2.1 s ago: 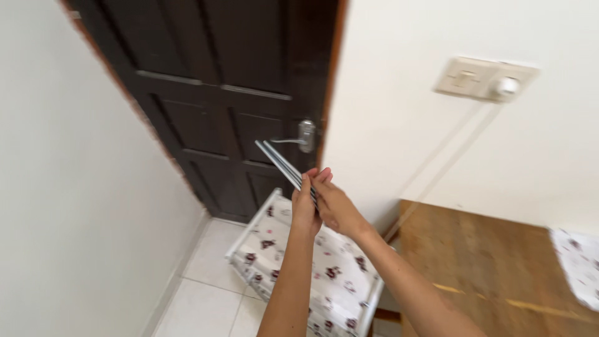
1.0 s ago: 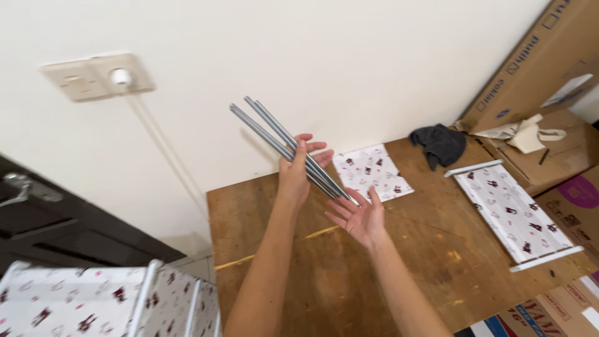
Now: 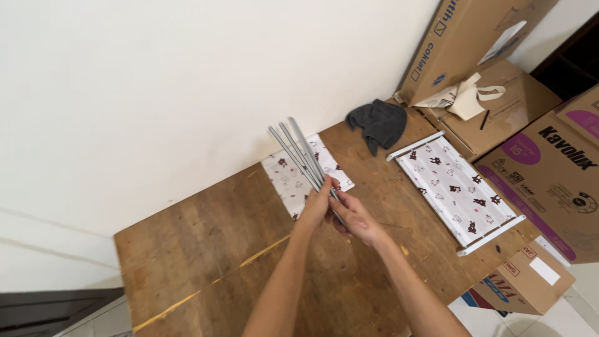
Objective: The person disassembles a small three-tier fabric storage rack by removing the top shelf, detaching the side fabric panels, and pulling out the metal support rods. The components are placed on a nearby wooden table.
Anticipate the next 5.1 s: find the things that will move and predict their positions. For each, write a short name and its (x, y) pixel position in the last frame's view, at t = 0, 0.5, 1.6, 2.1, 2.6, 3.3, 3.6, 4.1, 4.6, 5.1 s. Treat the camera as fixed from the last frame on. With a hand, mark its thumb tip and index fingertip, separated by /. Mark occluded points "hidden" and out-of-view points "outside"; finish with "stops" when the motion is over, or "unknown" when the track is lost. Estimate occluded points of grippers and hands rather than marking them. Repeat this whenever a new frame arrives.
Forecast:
bundle of gray metal rods: (309, 170) (359, 159) (340, 157) (342, 160) (343, 161) (341, 156) (329, 155) stops
left hand: (326, 179)/(335, 190) (337, 186)/(335, 188) (290, 205)/(281, 206) (291, 207)/(280, 206) (301, 228)/(291, 202) (296, 220)/(283, 202) (220, 212)/(214, 217) outside outside outside
right hand: (331, 200)/(328, 207) (369, 180)/(371, 191) (358, 174)/(355, 164) (367, 185)/(372, 170) (362, 199)/(362, 177) (359, 192)/(360, 172) (295, 181)/(296, 161) (87, 311)/(87, 296) outside outside

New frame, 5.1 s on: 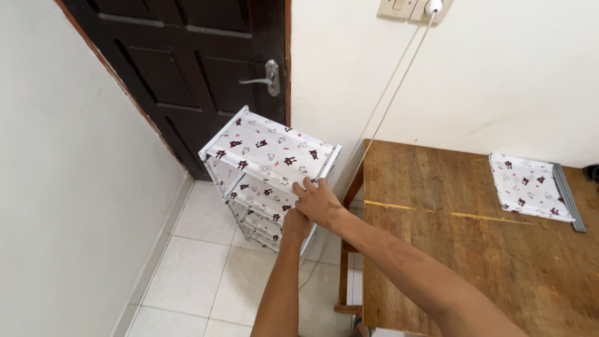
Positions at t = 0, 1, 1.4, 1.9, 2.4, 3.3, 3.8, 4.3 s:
patterned fabric storage rack: (267, 187) (265, 180) (258, 192) (256, 190) (265, 186) (256, 186) (250, 186) (254, 180)
patterned fabric shelf with white ends: (270, 154) (264, 150) (248, 152) (247, 159) (263, 151) (257, 155) (245, 167) (247, 165)
left hand: (312, 215)/(306, 218) (290, 209)/(283, 214) (241, 214)/(229, 218) (293, 205)/(299, 204) (300, 206)/(305, 199) (278, 212)/(283, 201) (256, 225)/(259, 222) (244, 228)/(250, 225)
right hand: (312, 211)/(308, 207) (288, 210)/(267, 190) (299, 191)/(307, 183) (295, 198)/(302, 196) (302, 202)/(310, 194) (290, 210)/(287, 206) (279, 143)/(273, 125) (306, 144)/(305, 126)

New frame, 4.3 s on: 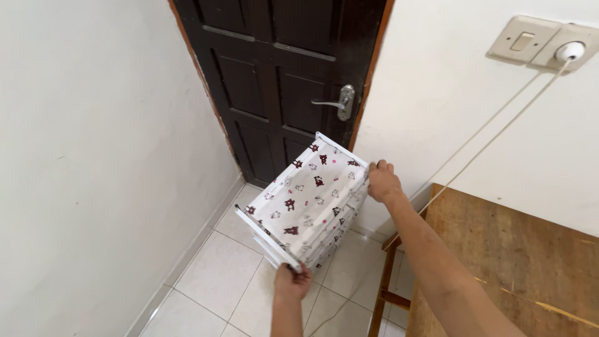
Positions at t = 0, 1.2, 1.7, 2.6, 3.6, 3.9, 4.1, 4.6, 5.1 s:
patterned fabric storage rack: (307, 213) (320, 222) (320, 223) (318, 230) (341, 224) (339, 224) (342, 225) (341, 238) (352, 224)
patterned fabric shelf with white ends: (304, 199) (324, 192) (323, 193) (316, 209) (347, 188) (343, 186) (348, 188) (353, 228) (376, 176)
left hand: (288, 263)/(295, 262) (367, 250)/(379, 248) (365, 254)/(378, 250) (303, 269)/(315, 275) (352, 263)/(379, 275) (358, 253)/(375, 248) (362, 250)/(372, 240) (358, 252)/(369, 243) (352, 238)/(380, 263)
right hand: (372, 189)/(375, 169) (385, 270)/(381, 258) (385, 278)/(380, 257) (387, 244)/(390, 236) (370, 261)/(357, 235) (379, 269)/(369, 252) (385, 265)/(380, 248) (376, 269)/(378, 258) (420, 226)/(429, 220)

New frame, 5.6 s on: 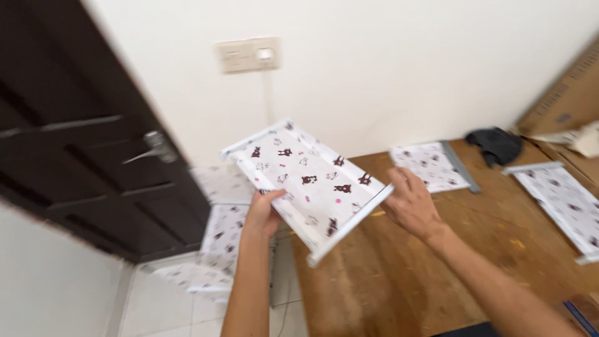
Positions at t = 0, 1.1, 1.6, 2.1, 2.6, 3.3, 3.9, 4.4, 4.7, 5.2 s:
patterned fabric shelf with white ends: (307, 185) (548, 216) (565, 227) (572, 211) stops
patterned fabric side panel: (223, 183) (223, 183) (223, 183) (223, 183) (223, 183) (223, 183) (223, 183) (202, 170) (190, 148) (106, 101)
patterned fabric side panel: (192, 276) (192, 276) (192, 276) (192, 276) (192, 276) (192, 276) (186, 274) (181, 267) (167, 263) (132, 247)
left hand: (283, 189)/(280, 174) (548, 219)/(538, 213) (510, 214)/(499, 214) (481, 216)/(472, 216) (380, 186)/(377, 191) (183, 232)/(181, 240) (183, 255)/(182, 272) (174, 255)/(177, 266) (157, 244)/(160, 255) (102, 214)/(112, 231)
right hand: (385, 204)/(386, 195) outside/(590, 277) outside outside (476, 182)/(492, 174) (249, 215)/(251, 203) (222, 181)/(228, 174) (219, 169)/(224, 162) (206, 147)/(211, 138) (135, 91)/(149, 94)

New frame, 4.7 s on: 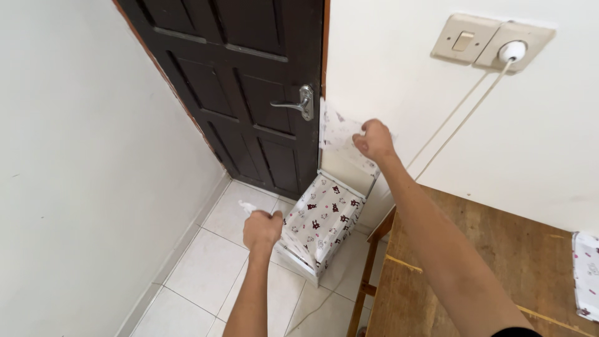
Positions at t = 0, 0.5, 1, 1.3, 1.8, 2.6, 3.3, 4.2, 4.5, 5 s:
patterned fabric side panel: (350, 139) (350, 80) (410, 207) (471, 255) outside outside outside outside stops
patterned fabric side panel: (279, 236) (272, 220) (320, 201) (425, 213) (597, 278) outside outside outside stops
left hand: (278, 213)/(274, 222) (261, 176)/(260, 194) (324, 165)/(322, 172) (423, 189)/(436, 194) (521, 234)/(508, 224) outside outside/(583, 278) (548, 300)/(546, 289) (464, 258)/(462, 246) (328, 222)/(326, 211)
right hand: (358, 138)/(366, 131) (362, 77)/(367, 81) (392, 154)/(392, 158) (455, 192)/(473, 200) outside outside outside outside (543, 284)/(537, 279) (390, 268)/(380, 272)

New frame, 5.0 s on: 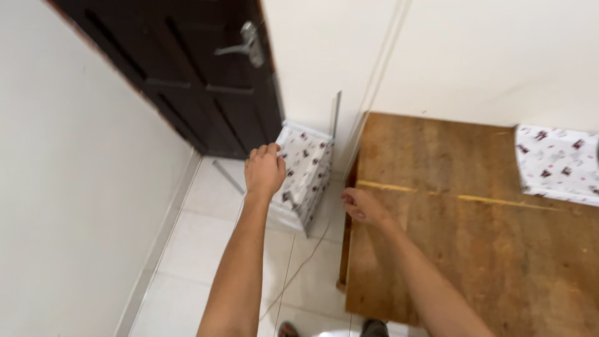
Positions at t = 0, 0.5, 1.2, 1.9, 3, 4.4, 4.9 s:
patterned fabric storage rack: (299, 178) (299, 178) (277, 203) (275, 256) (237, 258) (239, 269) (238, 263)
gray metal support rod: (295, 210) (281, 209) (261, 212) (240, 247) (239, 247) (246, 254) (249, 251)
gray metal support rod: (336, 115) (336, 115) (336, 115) (336, 115) (274, 158) (286, 164) (299, 163)
left hand: (280, 160)/(277, 151) (268, 218)/(272, 203) (279, 218)/(275, 210) (263, 246)/(267, 237) (251, 241)/(258, 237) (257, 248)/(262, 244) (259, 247)/(264, 243)
right hand: (348, 196)/(340, 202) (284, 213)/(285, 208) (263, 204)/(268, 217) (268, 239)/(268, 242) (264, 235)/(264, 233) (268, 247)/(266, 244) (279, 243)/(279, 247)

